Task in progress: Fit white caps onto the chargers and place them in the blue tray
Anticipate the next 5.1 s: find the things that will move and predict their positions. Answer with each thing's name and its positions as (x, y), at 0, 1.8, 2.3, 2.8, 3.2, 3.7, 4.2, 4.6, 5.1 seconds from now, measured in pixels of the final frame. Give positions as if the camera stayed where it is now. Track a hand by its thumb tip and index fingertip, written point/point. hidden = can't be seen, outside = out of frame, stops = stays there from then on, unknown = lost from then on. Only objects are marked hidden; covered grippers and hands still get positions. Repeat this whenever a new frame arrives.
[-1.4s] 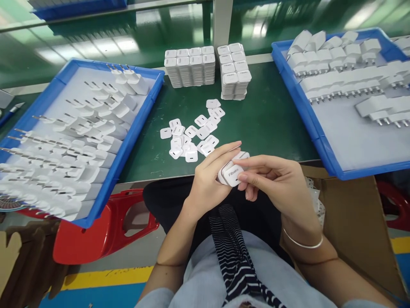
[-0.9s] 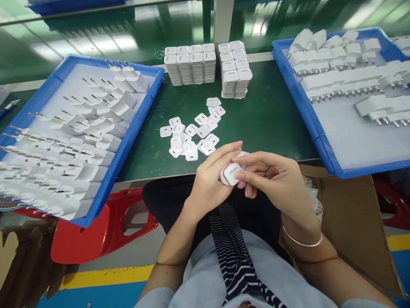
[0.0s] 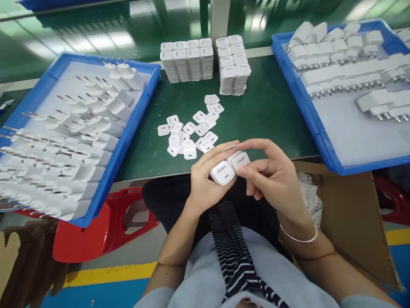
pair of white chargers: (373, 103) (373, 103) (373, 103) (373, 103) (368, 91) (361, 94) (257, 146) (213, 156) (225, 171)
left hand: (242, 170)/(242, 151) (77, 74)/(62, 67) unknown
right hand: (233, 169)/(239, 150) (229, 145)/(233, 117) (230, 136)/(227, 116) (322, 106)/(324, 91) (350, 100)/(396, 90) (344, 105)/(371, 86) (240, 163)/(281, 134) (245, 163)/(243, 150) (244, 158)/(247, 155)

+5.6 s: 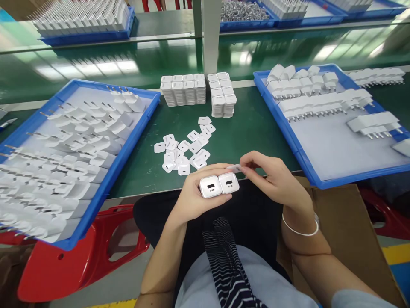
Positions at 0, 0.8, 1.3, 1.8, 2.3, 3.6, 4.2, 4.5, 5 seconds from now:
pair of white chargers: (219, 185) (217, 181) (219, 186) (218, 188) (219, 187) (198, 193) (184, 205) (167, 206) (206, 196)
white charger cap: (234, 167) (238, 177) (229, 182) (228, 182) (228, 181) (210, 187) (197, 197) (181, 198) (218, 191)
white charger cap: hidden hidden hidden hidden hidden hidden (202, 142) (201, 161) (219, 176)
left hand: (236, 198)/(237, 174) (230, 187)/(231, 165) (226, 191)/(233, 169) (225, 190)/(232, 173) (226, 189)/(232, 173) (218, 199)/(216, 175) (205, 210)/(199, 184) (188, 221)/(195, 189) (224, 209)/(224, 184)
right hand: (241, 168)/(242, 173) (243, 180)/(240, 170) (234, 185)/(230, 175) (232, 185)/(224, 169) (231, 185)/(225, 169) (212, 179)/(209, 171) (199, 152)/(195, 146) (198, 162)/(203, 161) (224, 181)/(219, 171)

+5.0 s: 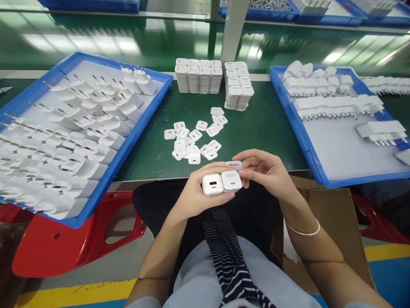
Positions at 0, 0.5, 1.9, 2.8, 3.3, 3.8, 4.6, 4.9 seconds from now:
pair of white chargers: (222, 182) (238, 181) (243, 177) (241, 176) (239, 179) (239, 179) (240, 180) (237, 173)
white charger cap: (231, 180) hidden (251, 170) (249, 169) hidden hidden (247, 174) (247, 168)
white charger cap: (234, 165) (249, 179) (242, 180) (241, 178) (241, 179) (241, 179) (241, 181) (231, 175)
left hand: (236, 198)/(239, 173) (251, 187)/(257, 163) (250, 182)/(260, 161) (250, 180)/(258, 162) (253, 182)/(257, 163) (251, 183)/(258, 165) (249, 182)/(260, 167) (251, 181)/(253, 161)
right hand: (239, 170)/(234, 160) (253, 183)/(249, 171) (244, 181)/(251, 164) (244, 183)/(254, 166) (244, 182)/(245, 173) (245, 183)/(245, 176) (241, 187)/(256, 176) (247, 176)/(258, 173)

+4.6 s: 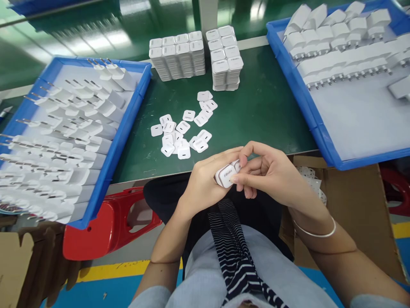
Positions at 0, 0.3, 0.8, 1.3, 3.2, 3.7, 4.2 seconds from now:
pair of white chargers: (230, 174) (224, 167) (223, 167) (223, 167) hidden hidden hidden
white charger cap: (227, 176) (218, 169) (215, 170) (215, 171) hidden hidden hidden
left hand: (240, 175)/(250, 158) (240, 174)/(242, 152) stops
right hand: (227, 183)/(245, 168) (231, 171)/(246, 166) (227, 170)/(241, 154) (220, 174)/(238, 153) (221, 138)/(218, 144) unknown

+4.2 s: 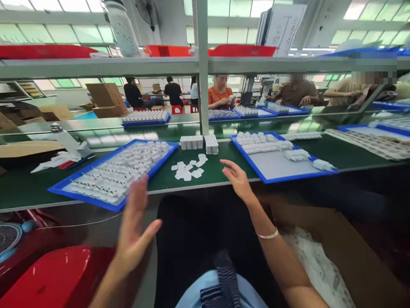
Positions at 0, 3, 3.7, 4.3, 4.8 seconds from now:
pair of white chargers: (291, 156) (291, 156) (287, 149) (229, 171) (174, 183)
right hand: (225, 167)/(220, 160) (248, 181)/(252, 178) (282, 146)/(290, 146) (223, 171)/(232, 161) (172, 188)/(176, 170)

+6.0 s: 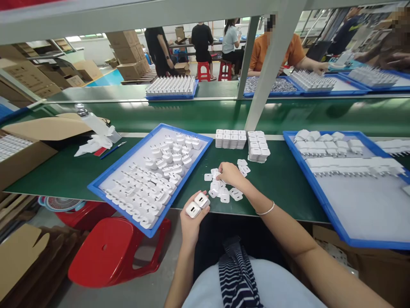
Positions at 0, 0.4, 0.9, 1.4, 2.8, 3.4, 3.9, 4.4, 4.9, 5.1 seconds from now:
pair of white chargers: (197, 204) (196, 204) (197, 203) (216, 196) (245, 220) (245, 220) (246, 222) (243, 221) (241, 219) (240, 218)
white charger cap: hidden hidden (215, 172) (230, 177) (257, 215) (254, 214) (255, 215) (252, 214) (251, 213) (249, 211)
left hand: (210, 206)/(201, 192) (210, 206)/(200, 192) (211, 205)/(201, 191) (232, 203)/(222, 183) (251, 219)/(258, 202) (251, 219)/(259, 203) (253, 220)/(261, 206) (250, 220)/(258, 205) (249, 219)/(256, 203) (247, 217)/(254, 201)
right hand: (215, 176)/(217, 170) (212, 173)/(213, 168) (211, 174)/(213, 169) (229, 179)/(228, 172) (263, 218)/(252, 209) (259, 217)/(251, 203) (259, 222)/(262, 199) (255, 221)/(261, 199) (253, 219)/(261, 199) (251, 217)/(260, 199)

